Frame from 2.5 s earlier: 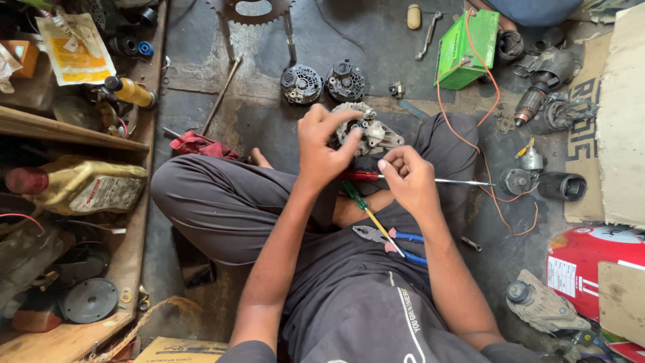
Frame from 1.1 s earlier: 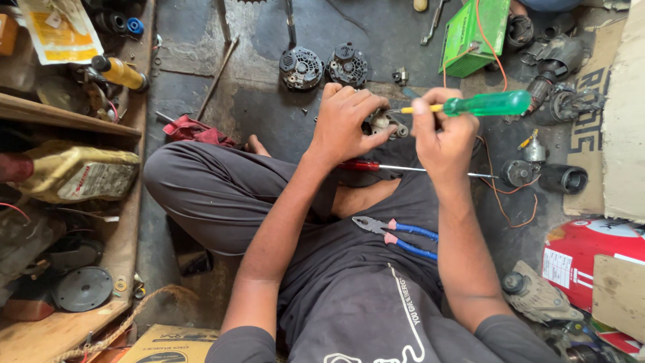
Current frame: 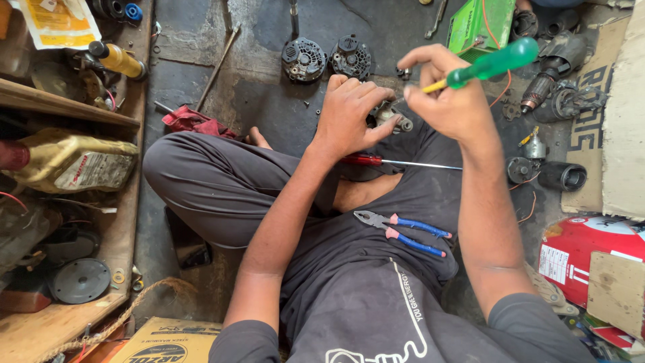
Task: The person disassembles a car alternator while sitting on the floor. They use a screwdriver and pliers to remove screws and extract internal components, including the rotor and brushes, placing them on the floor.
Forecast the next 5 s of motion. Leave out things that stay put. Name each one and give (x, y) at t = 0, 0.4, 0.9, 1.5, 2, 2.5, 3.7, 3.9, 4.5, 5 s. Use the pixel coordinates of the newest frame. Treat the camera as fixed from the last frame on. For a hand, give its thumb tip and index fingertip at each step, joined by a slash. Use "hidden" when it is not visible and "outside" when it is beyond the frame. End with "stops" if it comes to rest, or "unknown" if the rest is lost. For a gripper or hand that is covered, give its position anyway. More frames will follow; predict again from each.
green-handled screwdriver with yellow shaft: (459, 78) (457, 73) (457, 79) (465, 77) (465, 82) (483, 154) (384, 238) stops
left hand: (398, 120)/(390, 96) (397, 120)/(390, 97) (397, 118)/(390, 96) (389, 113)/(390, 97) (391, 114)/(390, 101) (398, 103)/(394, 98) (409, 109)/(398, 93) (396, 108)/(390, 89) (401, 114)/(392, 94) (402, 117)/(390, 93)
right hand: (412, 90)/(405, 75) (413, 88)/(408, 69) (409, 94)/(405, 88) (407, 84)/(414, 80) (426, 97)/(430, 81) (464, 155)/(466, 148) (394, 230)/(400, 219) (394, 225)/(398, 215) (391, 216)/(397, 208) (390, 213)/(397, 208)

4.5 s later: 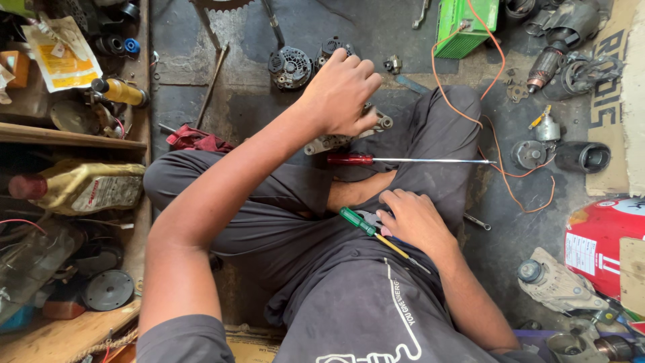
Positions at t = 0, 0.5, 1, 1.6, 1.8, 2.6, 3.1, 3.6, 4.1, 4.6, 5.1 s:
open silver alternator: (351, 128) (351, 128) (351, 128) (351, 128) (351, 128) (319, 110) (320, 109) (331, 111) (315, 112) stops
small grey brush holder: hidden hidden hidden (353, 116) (353, 114) (346, 110) (345, 109) (357, 110) (384, 132) (371, 153) (368, 160)
left hand: (373, 110)/(362, 90) (374, 113)/(359, 90) (379, 99)/(355, 97) (260, 85)/(275, 92) (290, 88)/(296, 101) (305, 89)/(307, 97) (308, 86)/(307, 92) (310, 89)/(309, 95) (326, 124)/(324, 113) (367, 176)/(371, 150) (365, 182)/(369, 156)
right hand: (379, 214)/(386, 205) (378, 212)/(387, 206) (377, 210)/(385, 203) (359, 137)/(369, 112) (348, 123)/(354, 101) (345, 118)/(349, 101) (349, 115)/(351, 99) (366, 115)/(367, 99) (407, 138)/(402, 125) (391, 168)/(391, 150) (390, 174)/(387, 156)

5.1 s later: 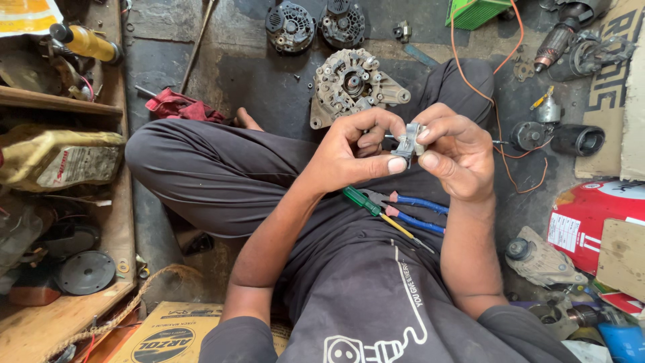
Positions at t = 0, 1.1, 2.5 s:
open silver alternator: (352, 87) (352, 87) (333, 77)
small grey brush holder: (408, 143) (273, 72) (261, 65)
small black and silver brush holder: (402, 31) (402, 31) (382, 81)
left hand: (399, 167)/(403, 136) (271, 73)/(251, 69) (298, 75)/(299, 67)
right hand: (427, 157)/(425, 138) (406, 136)/(407, 127) (385, 92)/(397, 67)

